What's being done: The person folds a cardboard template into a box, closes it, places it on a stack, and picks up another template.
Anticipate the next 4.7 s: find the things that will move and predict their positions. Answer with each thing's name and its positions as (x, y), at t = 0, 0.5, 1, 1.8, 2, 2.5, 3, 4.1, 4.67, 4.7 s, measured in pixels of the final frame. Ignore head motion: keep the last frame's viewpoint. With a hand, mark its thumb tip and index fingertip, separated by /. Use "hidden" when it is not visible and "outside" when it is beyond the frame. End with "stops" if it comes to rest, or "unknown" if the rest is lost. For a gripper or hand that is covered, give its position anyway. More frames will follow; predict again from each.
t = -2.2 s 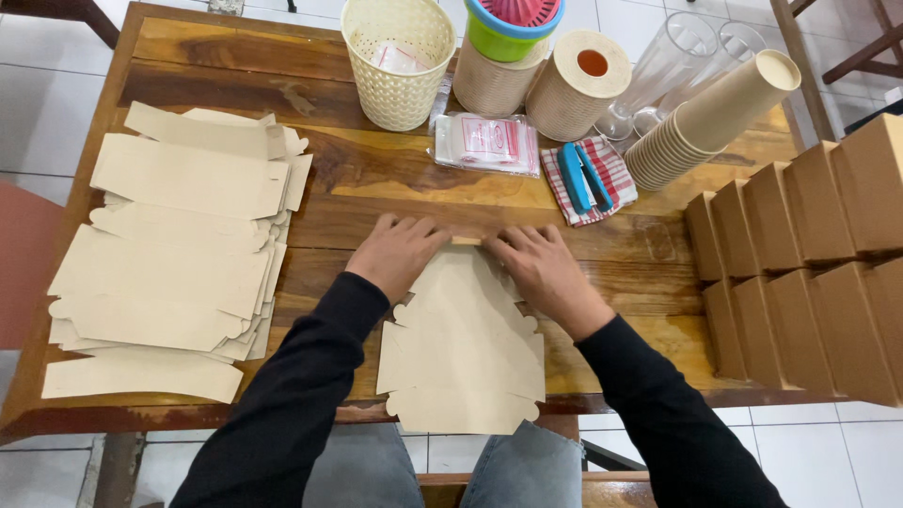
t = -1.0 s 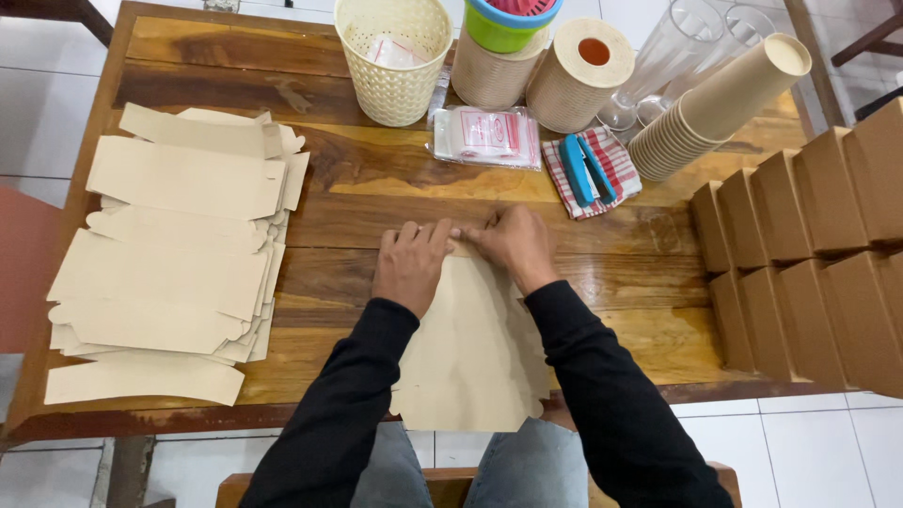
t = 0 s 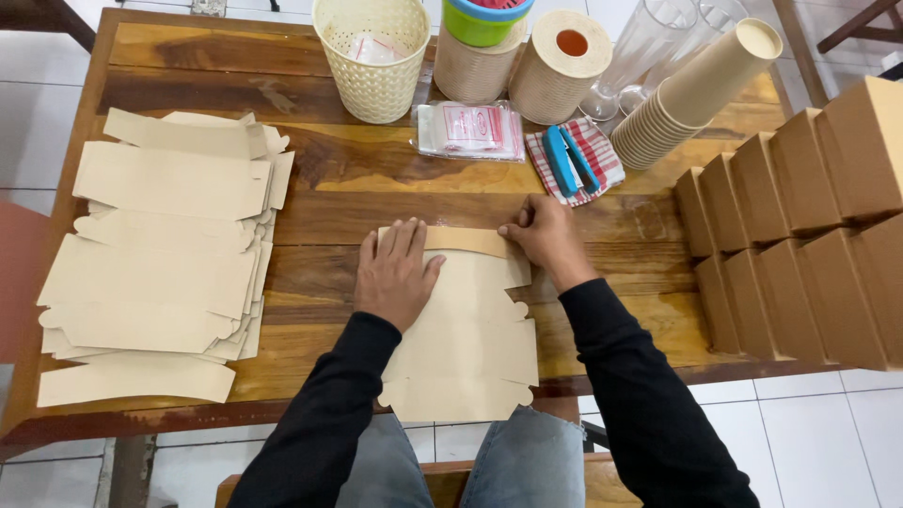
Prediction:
tan cardboard box template: (459, 325) (460, 328) (458, 329) (456, 326) (454, 326) (468, 324) (459, 308) (443, 301) (450, 317) (451, 317)
left hand: (443, 257)/(423, 227) (434, 246)/(411, 229) (437, 229)/(415, 215) (402, 225)/(400, 216) (396, 222)/(393, 210) (468, 346)/(459, 306) (477, 370)/(461, 325) (438, 330)/(421, 349) (432, 289)/(426, 266) (432, 289)/(426, 265)
right hand: (504, 231)/(521, 225) (498, 233)/(512, 230) (452, 225)/(471, 223) (495, 232)/(511, 227) (495, 232)/(512, 231) (455, 241)/(470, 224) (471, 230)/(473, 224) (464, 359)/(453, 304) (436, 268)/(448, 263) (431, 261)/(447, 257)

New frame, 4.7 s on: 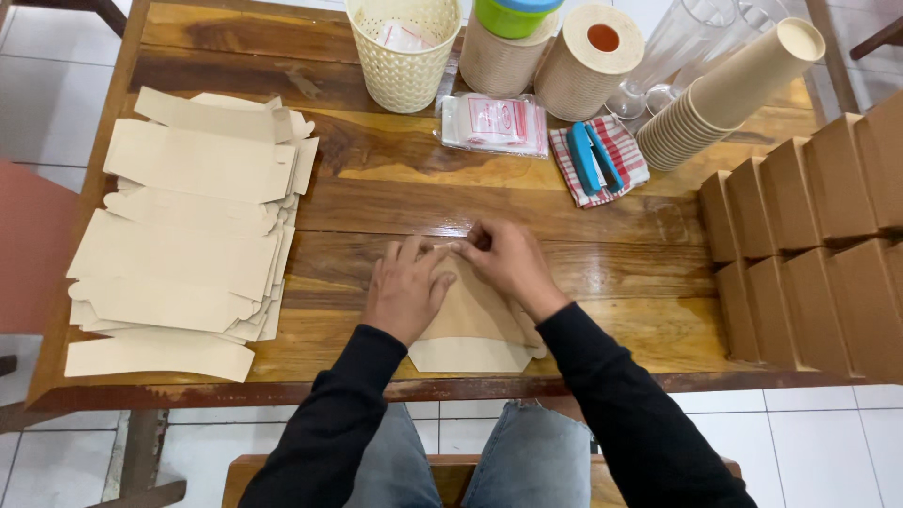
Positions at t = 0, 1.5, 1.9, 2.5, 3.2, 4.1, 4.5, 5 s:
tan cardboard box template: (470, 308) (471, 306) (469, 304) (470, 300) (455, 306) (461, 274) (462, 296) (462, 309)
left hand: (453, 279)/(447, 254) (435, 245)/(401, 219) (426, 243)/(397, 221) (403, 233)/(388, 231) (372, 287)/(381, 240) (466, 351)/(465, 313) (471, 331)/(468, 296) (377, 310)/(384, 290)
right hand: (453, 250)/(468, 247) (501, 247)/(523, 242) (516, 246)/(539, 243) (513, 249)/(539, 246) (470, 284)/(470, 235) (508, 198)/(492, 185) (516, 321)/(498, 313) (518, 362)/(493, 334)

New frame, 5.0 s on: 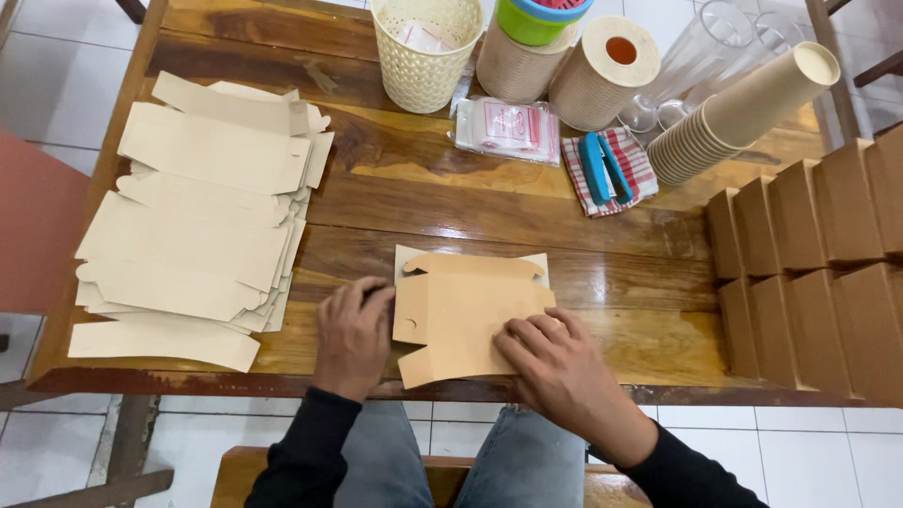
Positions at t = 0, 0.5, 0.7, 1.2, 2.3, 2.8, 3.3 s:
left hand: (384, 310)/(391, 290) (463, 287)/(456, 256) (464, 288)/(454, 267) (443, 258)/(439, 252) (464, 258)/(431, 230) (434, 256)/(411, 220) (411, 235)/(403, 221)
right hand: (522, 369)/(500, 340) (476, 391)/(485, 342) (485, 275)/(486, 262) (467, 261)/(486, 252) (477, 258)/(503, 252) (518, 261)/(542, 256) (512, 267)/(530, 262)

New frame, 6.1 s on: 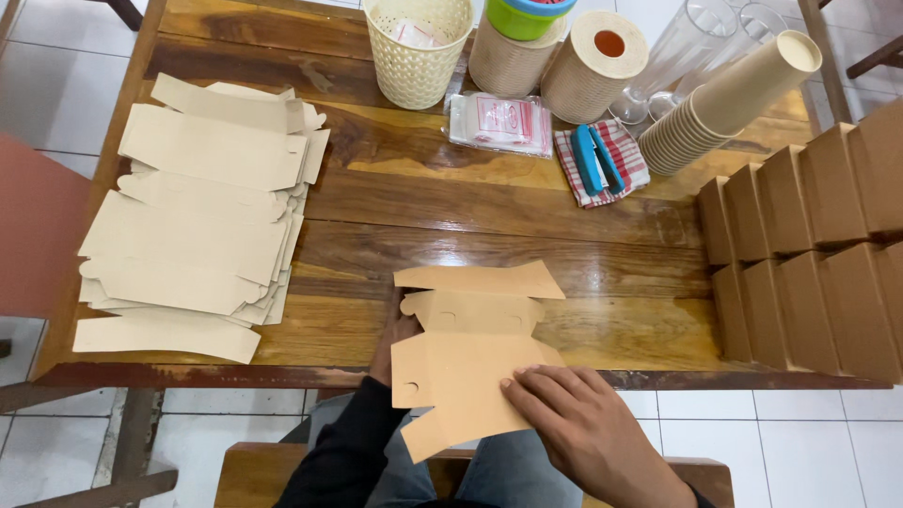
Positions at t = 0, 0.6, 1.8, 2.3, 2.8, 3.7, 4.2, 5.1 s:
left hand: (444, 329)/(452, 302) (440, 284)/(437, 263) (449, 262)/(438, 237) (455, 264)/(443, 246) (454, 263)/(442, 234) (441, 264)/(431, 231) (455, 265)/(437, 232) (433, 265)/(425, 233)
right hand: (535, 409)/(506, 385) (525, 420)/(496, 393) (467, 264)/(480, 259) (471, 267)/(487, 261) (471, 270)/(492, 259) (500, 266)/(519, 259) (464, 265)/(495, 260) (505, 267)/(523, 258)

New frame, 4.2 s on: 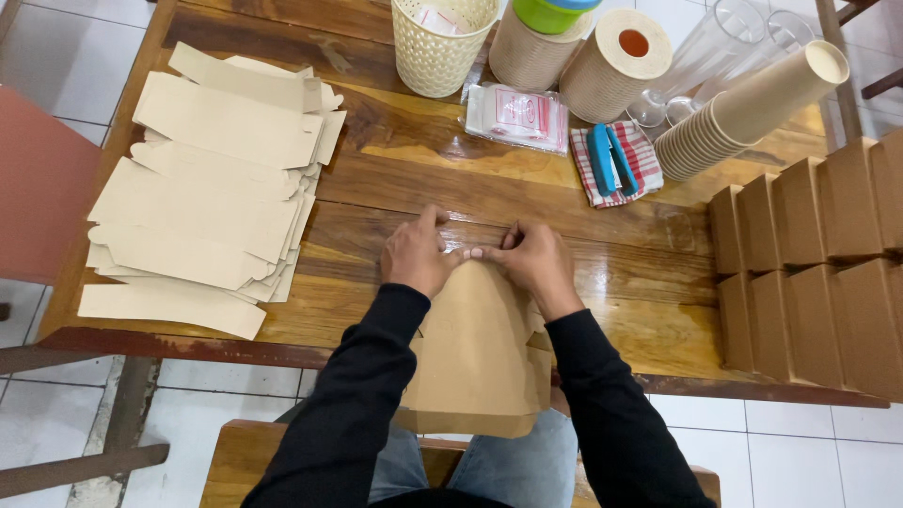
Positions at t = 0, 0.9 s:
left hand: (464, 255)/(448, 221) (441, 254)/(436, 221)
right hand: (474, 255)/(505, 252) (513, 260)/(531, 253)

